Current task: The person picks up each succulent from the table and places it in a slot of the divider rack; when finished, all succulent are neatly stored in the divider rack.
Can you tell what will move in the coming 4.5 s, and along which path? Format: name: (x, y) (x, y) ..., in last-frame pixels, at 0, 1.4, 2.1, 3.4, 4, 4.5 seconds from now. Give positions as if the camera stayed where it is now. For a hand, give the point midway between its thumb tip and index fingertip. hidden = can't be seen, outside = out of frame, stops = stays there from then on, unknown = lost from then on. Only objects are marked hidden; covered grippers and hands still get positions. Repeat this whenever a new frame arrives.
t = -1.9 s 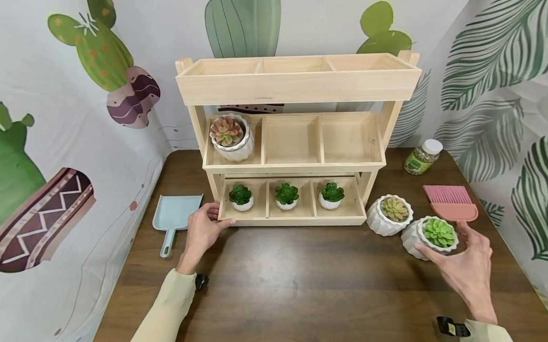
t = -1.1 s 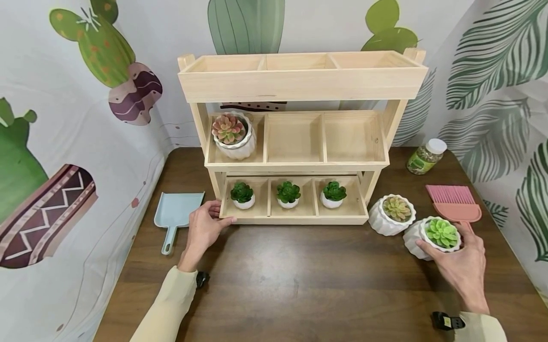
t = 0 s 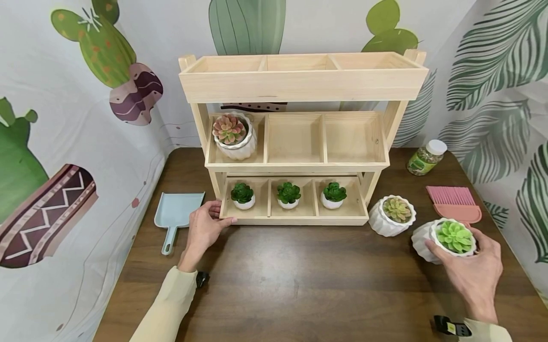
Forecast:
bright green succulent in white ribbed pot: (445, 240) (409, 193) (350, 157) (294, 136) stops
right hand: (453, 235) (408, 190) (346, 151) (292, 134) stops

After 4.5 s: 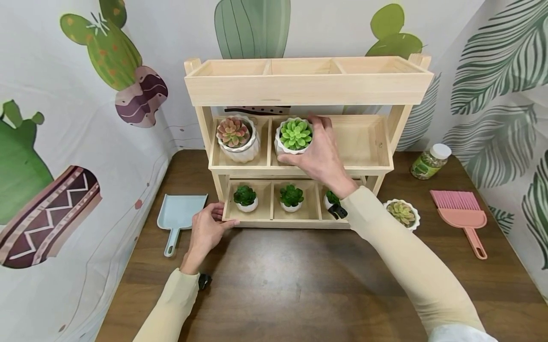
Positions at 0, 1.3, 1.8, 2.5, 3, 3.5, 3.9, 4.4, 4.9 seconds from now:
yellowish-green succulent in white ribbed pot: (398, 217) (398, 217) (398, 217) (401, 217) (402, 216) (405, 217) (413, 215) (424, 208) (430, 190)
right hand: (293, 137) (399, 209) (409, 219) (400, 214) (401, 214) (404, 216) (411, 216) (418, 209) (421, 194)

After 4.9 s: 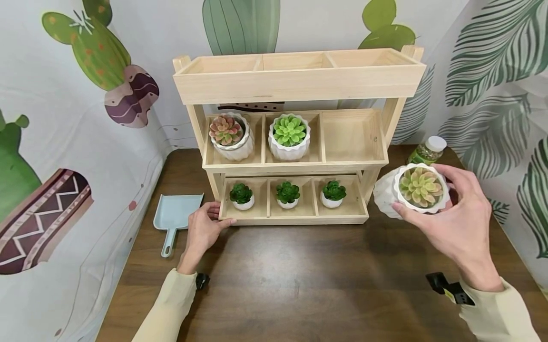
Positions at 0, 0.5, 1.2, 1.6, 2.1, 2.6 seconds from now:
yellowish-green succulent in white ribbed pot: (412, 191) (396, 160) (365, 132) (355, 130) (351, 132) hidden
right hand: (416, 188) (399, 155) (367, 128) (355, 126) (353, 128) unknown

